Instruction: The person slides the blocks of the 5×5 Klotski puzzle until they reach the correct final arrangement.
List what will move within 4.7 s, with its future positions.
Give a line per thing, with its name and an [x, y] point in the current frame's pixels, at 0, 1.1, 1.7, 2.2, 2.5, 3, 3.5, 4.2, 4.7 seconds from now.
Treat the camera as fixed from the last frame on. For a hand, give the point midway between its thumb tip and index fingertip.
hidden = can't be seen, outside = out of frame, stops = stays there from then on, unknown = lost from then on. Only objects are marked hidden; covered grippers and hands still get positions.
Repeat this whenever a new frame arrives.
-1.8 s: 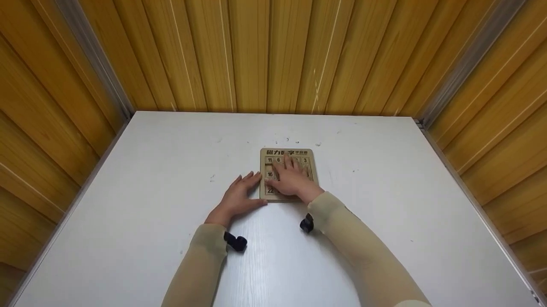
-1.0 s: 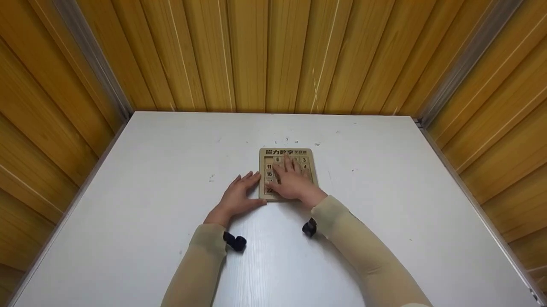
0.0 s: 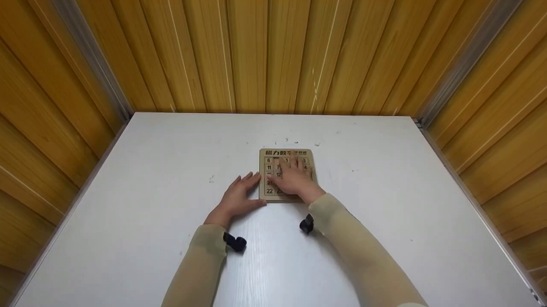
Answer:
right hand: [278, 168] [290, 168] [293, 169] [292, 168] [304, 167] [299, 169] [300, 172] unknown

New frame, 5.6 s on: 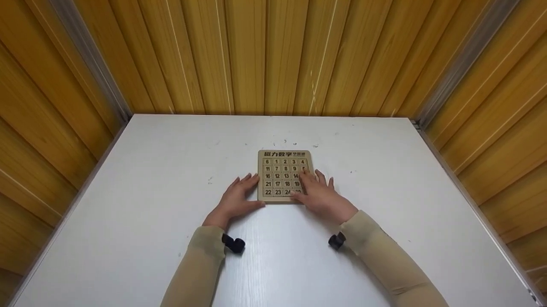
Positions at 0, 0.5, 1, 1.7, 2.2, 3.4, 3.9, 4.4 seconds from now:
right hand: [300, 184] [302, 196] [301, 190] [300, 209] [300, 203] [290, 209] unknown

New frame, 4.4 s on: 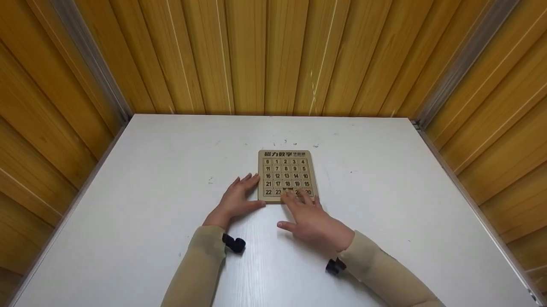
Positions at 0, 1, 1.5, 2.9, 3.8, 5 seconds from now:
right hand: [284, 210] [286, 210] [271, 207] [273, 199] [271, 186] [273, 184]

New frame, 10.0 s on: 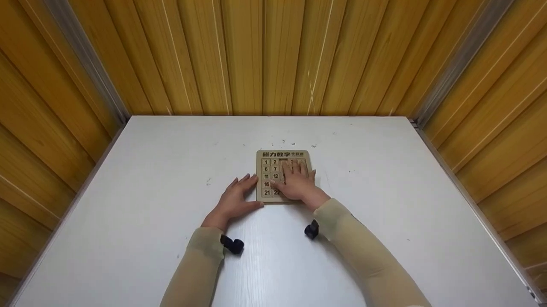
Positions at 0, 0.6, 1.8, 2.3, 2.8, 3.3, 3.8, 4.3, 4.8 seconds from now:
right hand: [282, 173] [275, 175] [283, 173] [288, 176] [292, 180] unknown

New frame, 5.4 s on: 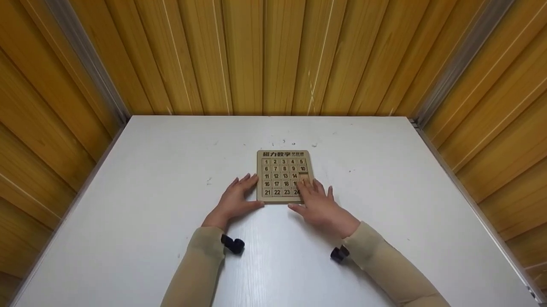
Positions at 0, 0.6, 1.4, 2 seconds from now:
right hand: [299, 195] [298, 194] [297, 209] [297, 203]

